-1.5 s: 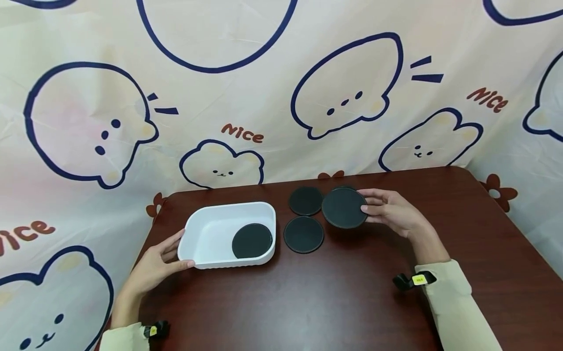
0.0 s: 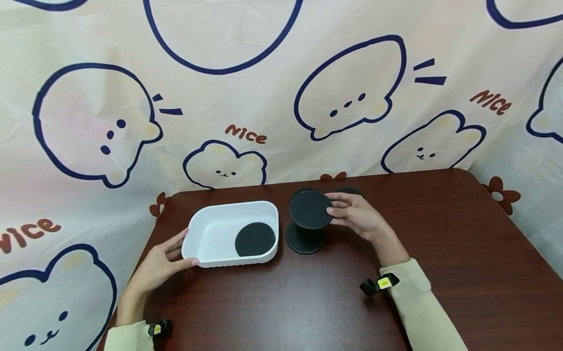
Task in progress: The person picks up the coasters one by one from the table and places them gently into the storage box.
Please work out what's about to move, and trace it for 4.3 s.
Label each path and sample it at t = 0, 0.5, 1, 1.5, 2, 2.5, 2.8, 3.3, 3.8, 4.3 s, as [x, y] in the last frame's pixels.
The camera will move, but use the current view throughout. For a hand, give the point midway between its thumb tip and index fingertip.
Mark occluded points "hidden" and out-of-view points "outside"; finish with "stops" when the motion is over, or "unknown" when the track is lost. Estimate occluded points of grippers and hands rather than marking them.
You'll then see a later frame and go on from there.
round black coaster: [311, 209] [293, 211] [275, 215] [260, 221] [257, 225] [253, 228] [254, 229] [260, 233] [256, 237] [256, 237]
right hand: [321, 202] [303, 204] [286, 206] [270, 212] [265, 216] [259, 216] [259, 217] [261, 213] [293, 211] [341, 205]

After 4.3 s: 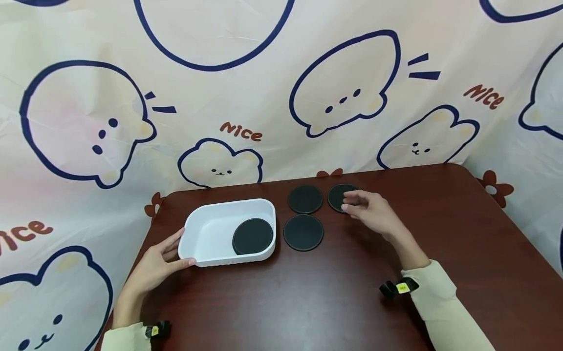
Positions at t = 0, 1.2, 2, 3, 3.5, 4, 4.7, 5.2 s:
round black coaster: [345, 198] [345, 198] [345, 198] [346, 199] [352, 200] [362, 202] [364, 207] [366, 208]
right hand: [337, 201] [363, 191] [348, 186] [343, 191] [353, 189] [370, 192] [374, 198] [375, 202]

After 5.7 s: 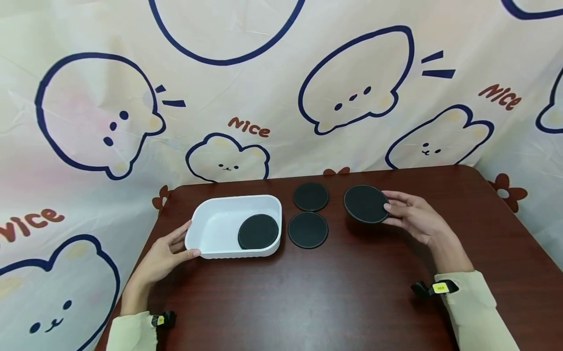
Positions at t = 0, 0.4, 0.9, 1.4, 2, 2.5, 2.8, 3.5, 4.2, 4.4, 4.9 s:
round black coaster: [367, 204] [355, 200] [343, 200] [336, 201] [319, 203] [308, 205] [297, 206] [276, 209] [259, 213] [259, 215] [258, 217]
right hand: [376, 198] [365, 195] [354, 194] [346, 195] [330, 197] [318, 198] [307, 198] [286, 200] [269, 203] [268, 205] [266, 207]

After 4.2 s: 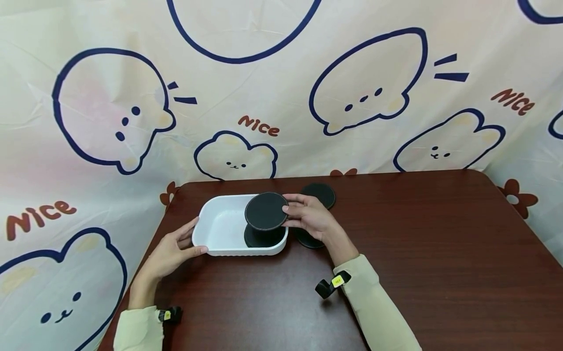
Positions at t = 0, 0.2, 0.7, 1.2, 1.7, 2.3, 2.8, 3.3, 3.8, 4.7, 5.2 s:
round black coaster: [267, 212] [266, 214] [266, 216] [265, 221] [266, 225] stops
right hand: [277, 202] [276, 204] [273, 206] [269, 209] [266, 211] [290, 204] [323, 202] [343, 205] [350, 205] [346, 193] [335, 184]

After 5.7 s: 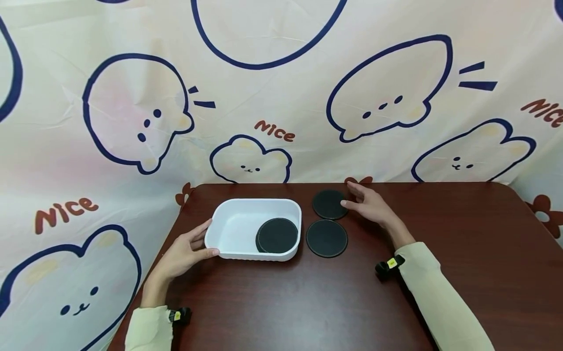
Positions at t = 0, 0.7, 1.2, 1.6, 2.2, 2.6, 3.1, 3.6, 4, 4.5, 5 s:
round black coaster: [330, 204] [330, 204] [336, 198] [346, 199] [363, 202] [370, 199] [372, 202] [372, 201] [364, 203] [356, 202] [350, 203]
right hand: [339, 191] [329, 196] [336, 190] [350, 189] [373, 195] [380, 195] [383, 199] [383, 198] [375, 199] [367, 198] [361, 198]

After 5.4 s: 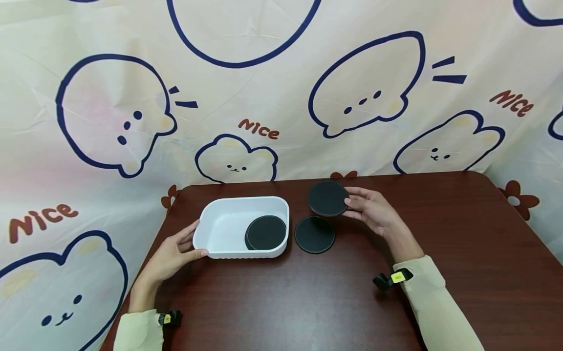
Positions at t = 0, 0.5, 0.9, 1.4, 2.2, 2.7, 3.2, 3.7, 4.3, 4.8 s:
round black coaster: [328, 199] [320, 200] [312, 202] [297, 207] [278, 212] [270, 216] [267, 218] [266, 221] [265, 224] [269, 225]
right hand: [339, 194] [331, 195] [323, 196] [309, 200] [290, 204] [282, 208] [279, 210] [274, 210] stops

